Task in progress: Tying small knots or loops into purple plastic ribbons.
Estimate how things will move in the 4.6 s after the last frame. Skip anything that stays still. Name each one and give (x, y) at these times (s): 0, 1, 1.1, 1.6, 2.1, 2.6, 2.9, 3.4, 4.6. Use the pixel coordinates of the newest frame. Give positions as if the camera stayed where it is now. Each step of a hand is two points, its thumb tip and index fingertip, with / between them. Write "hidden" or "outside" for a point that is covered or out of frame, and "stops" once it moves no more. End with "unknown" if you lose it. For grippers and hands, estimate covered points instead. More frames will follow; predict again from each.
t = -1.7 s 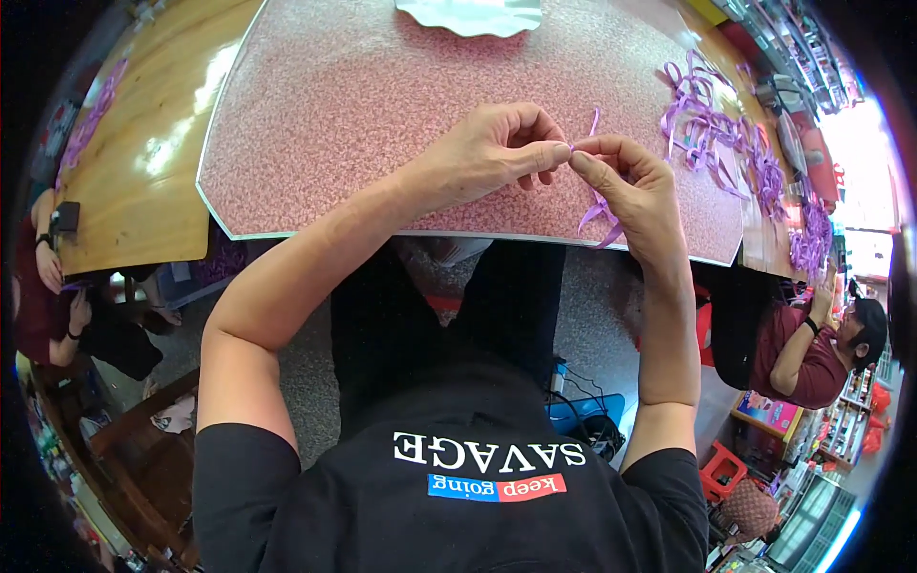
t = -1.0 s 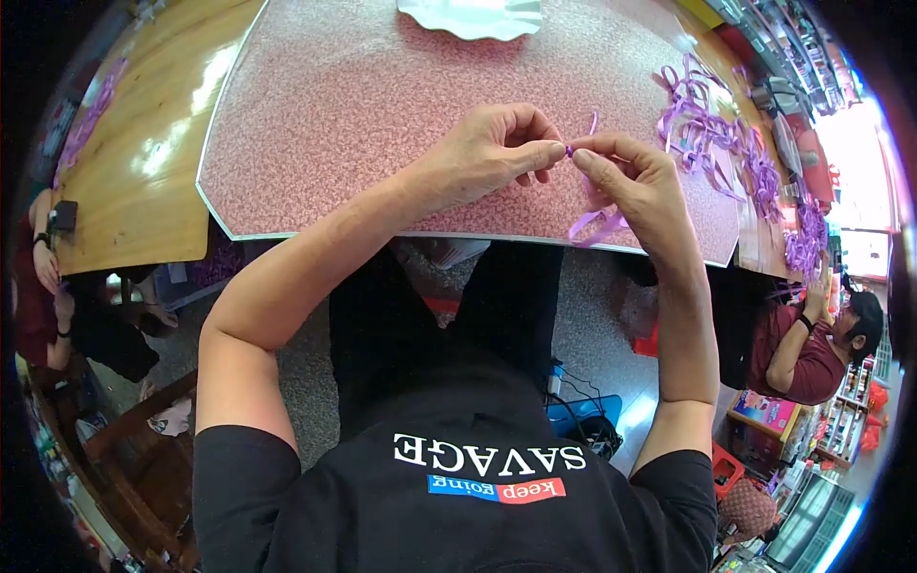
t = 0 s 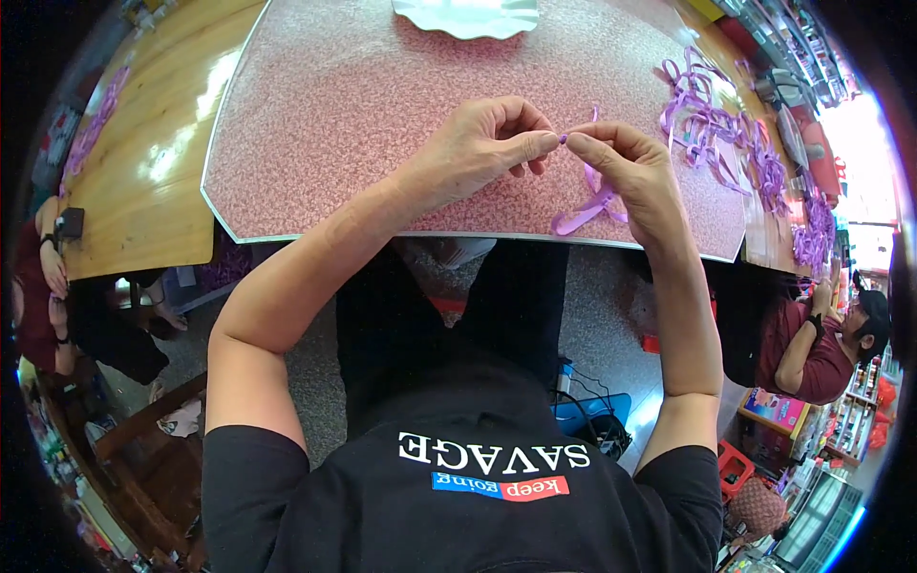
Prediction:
purple ribbon: (590, 209) (593, 219) (594, 216) (592, 222) (648, 184) (618, 166) (623, 112) (592, 123) (628, 159)
left hand: (555, 141)/(550, 141) (548, 136)/(542, 136) (547, 133)/(541, 135) (545, 141)/(536, 156) (508, 144)/(494, 157) (598, 151)/(592, 133) (568, 110)/(569, 102) (413, 95)/(414, 102) (492, 119)/(468, 151)
right hand: (575, 142)/(569, 139) (571, 149)/(567, 139) (575, 149)/(570, 140) (568, 153)/(565, 148) (536, 159)/(537, 155) (664, 100)/(635, 84) (771, 155)/(760, 138) (722, 179)/(723, 174) (502, 139)/(496, 124)

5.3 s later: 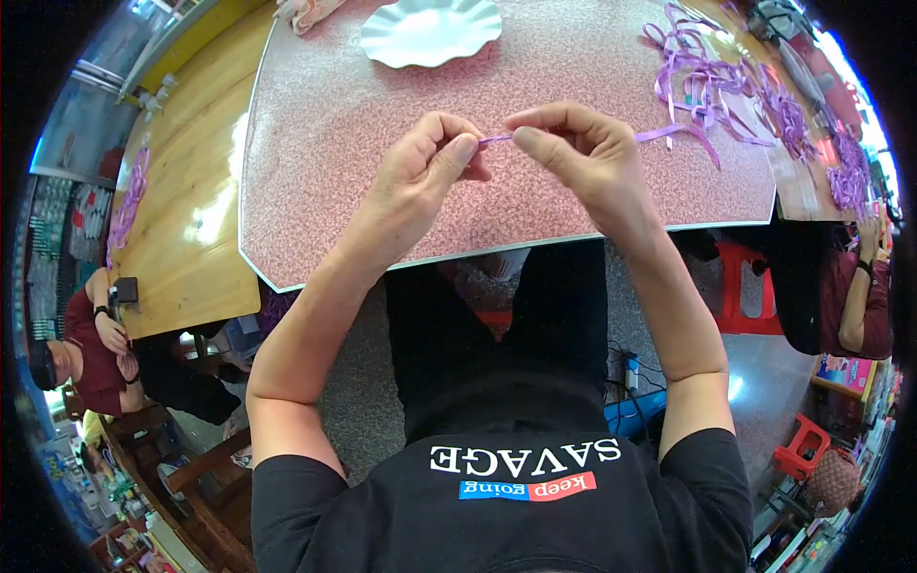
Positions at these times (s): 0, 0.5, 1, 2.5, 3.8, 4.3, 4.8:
purple ribbon: (640, 138) (624, 141) (617, 143) (620, 143) (614, 143) (580, 139) (588, 140)
left hand: (470, 132)/(483, 148) (487, 143)/(485, 137) (501, 166)/(488, 156) (485, 148)/(475, 139) (482, 131)/(478, 121) (477, 131)/(469, 125) (483, 129)/(495, 112)
right hand: (522, 134)/(512, 123) (512, 128)/(505, 127) (505, 137)/(500, 155) (501, 139)/(504, 134) (504, 130)/(494, 123) (510, 120)/(503, 138) (518, 117)/(512, 137)

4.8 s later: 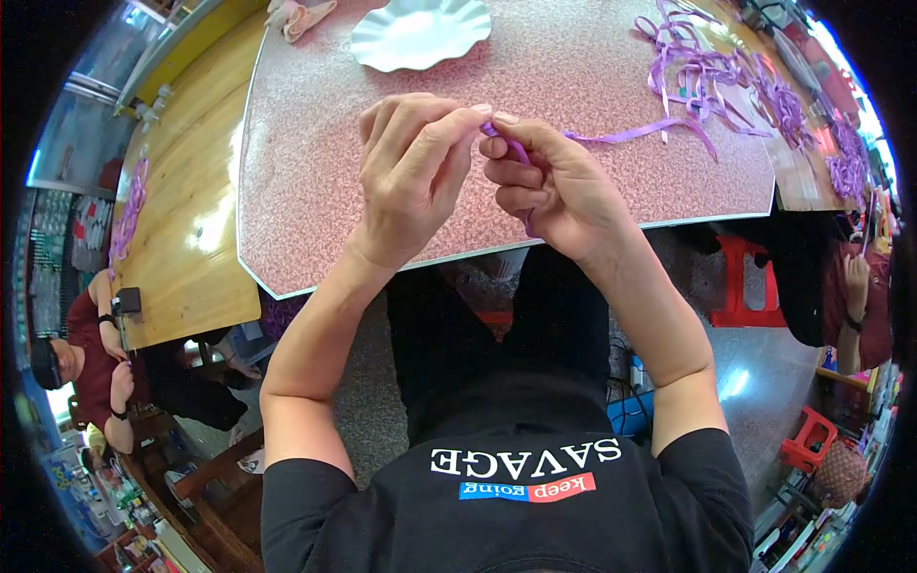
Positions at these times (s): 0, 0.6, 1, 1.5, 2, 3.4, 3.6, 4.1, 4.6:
purple ribbon: (577, 138) (613, 140) (620, 136) (620, 137) (622, 137) (615, 138) (616, 140) (577, 138) (566, 138)
left hand: (472, 131)/(482, 113) (470, 136)/(464, 129) (474, 145)/(473, 138) (484, 157)/(481, 149) (484, 157)/(482, 152) (485, 140)/(495, 156) (496, 151)/(501, 171) (471, 203)/(463, 216) (426, 202)/(423, 222)
right hand: (507, 116)/(501, 138) (493, 137)/(485, 135) (498, 156)/(493, 143) (503, 158)/(501, 150) (504, 165)/(502, 154) (507, 165)/(503, 150) (513, 169)/(508, 150) (500, 192)/(501, 182) (497, 184)/(493, 175)

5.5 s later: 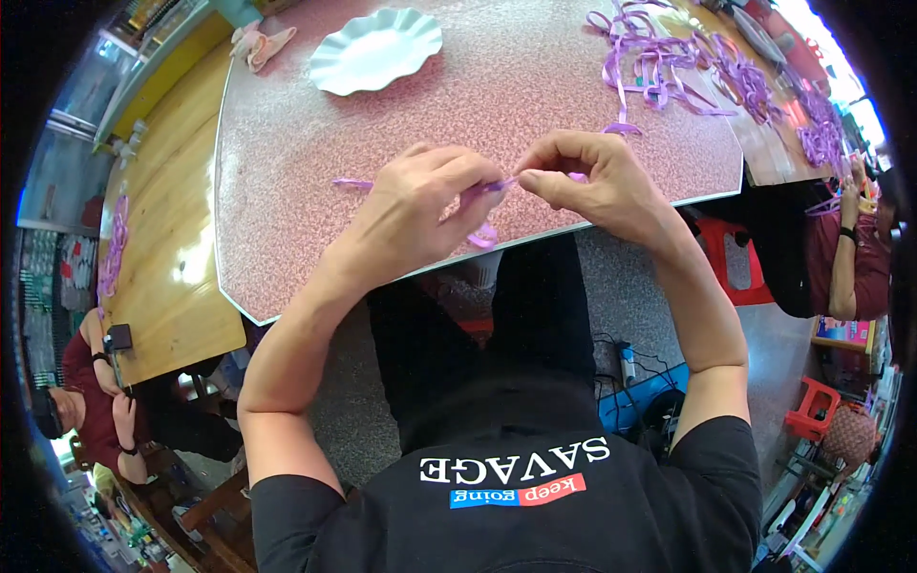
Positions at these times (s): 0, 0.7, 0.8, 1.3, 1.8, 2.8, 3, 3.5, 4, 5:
purple ribbon: (494, 188) (463, 118) (462, 104) (458, 101) (476, 151) (477, 150) (459, 115) (482, 103) (476, 106) (455, 219)
left hand: (497, 197)/(494, 180) (208, 185)/(214, 199) (211, 176)/(224, 185) (206, 163)/(214, 157) (263, 155)/(270, 133) (600, 119)/(629, 116) (492, 90)/(522, 87) (296, 116)/(303, 103) (247, 149)/(249, 134) (423, 181)/(419, 158)
right hand: (527, 175)/(523, 173) (707, 137)/(703, 140) (706, 135)/(701, 136) (713, 139)/(707, 137) (724, 151)/(716, 141) (692, 184)/(704, 165) (747, 186)/(749, 164) (750, 179)/(750, 158) (768, 179)/(763, 164) (469, 167)/(457, 147)

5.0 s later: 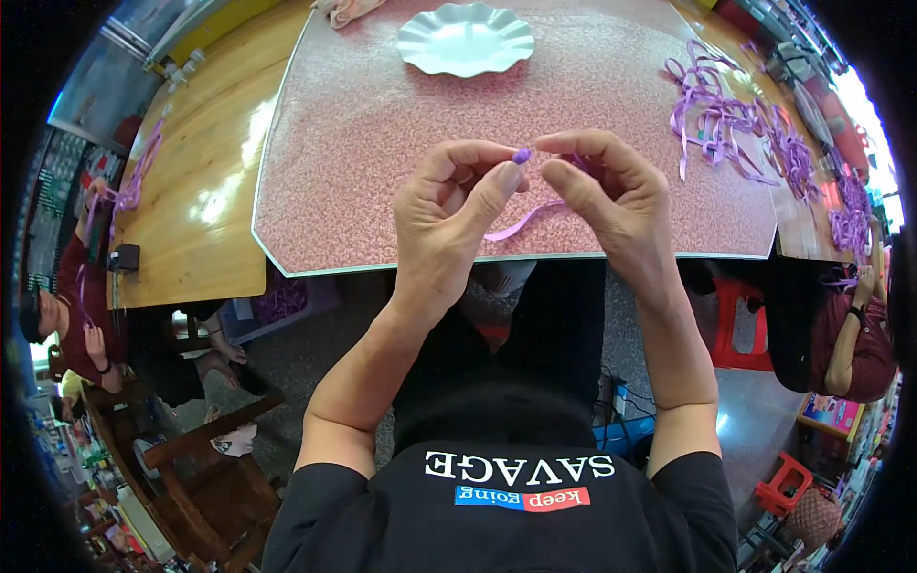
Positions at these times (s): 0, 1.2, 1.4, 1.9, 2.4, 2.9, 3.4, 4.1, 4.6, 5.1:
purple ribbon: (527, 218) (535, 197) (541, 195) (544, 160) (549, 169) (548, 167) (546, 170) (542, 175) (535, 179) (548, 169)
left hand: (509, 174)/(508, 152) (526, 183)/(526, 164) (533, 188)/(533, 170) (531, 183)/(531, 173) (540, 195)/(535, 180) (539, 193)/(535, 184) (534, 197)/(533, 183) (538, 205)/(534, 192) (537, 192)/(536, 181) (541, 191)/(545, 185)
right hand: (551, 173)/(543, 152) (570, 186)/(552, 160) (565, 186)/(549, 158) (558, 188)/(540, 160) (566, 183)/(549, 170) (565, 191)/(553, 171) (568, 188)/(554, 176) (564, 195)/(552, 181) (553, 193)/(551, 178) (565, 187)/(556, 172)

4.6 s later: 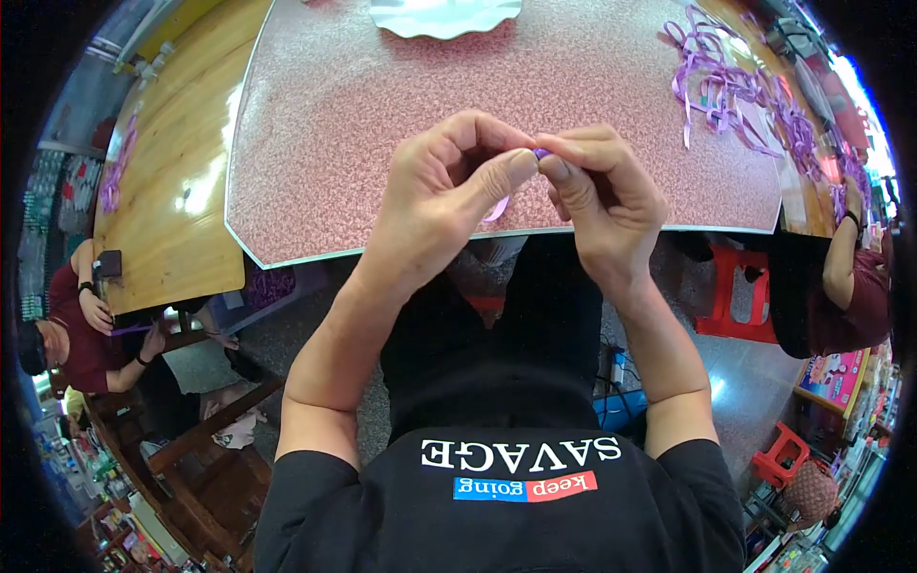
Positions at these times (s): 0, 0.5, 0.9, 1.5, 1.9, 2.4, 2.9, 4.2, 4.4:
purple ribbon: (540, 155) (557, 140) (564, 150) (622, 165) (637, 126) (120, 150) (136, 121) stops
purple ribbon: hidden hidden hidden hidden hidden (676, 87) (675, 82) (628, 106) (623, 93)
left hand: (531, 161)/(530, 149) (537, 160)/(540, 153) (548, 171)/(544, 168) (563, 178)/(561, 184) (527, 138)/(533, 149) (76, 152)/(75, 155) (292, 108)/(313, 103) (479, 67)/(476, 88) (426, 7)/outside
right hand: (550, 163)/(547, 145) (563, 155)/(553, 138) (566, 161)/(549, 145) (576, 180)/(570, 158) (575, 154)/(563, 123) (670, 127)/(661, 113) (695, 110)/(705, 105) (579, 139)/(576, 129) (584, 116)/(582, 114)

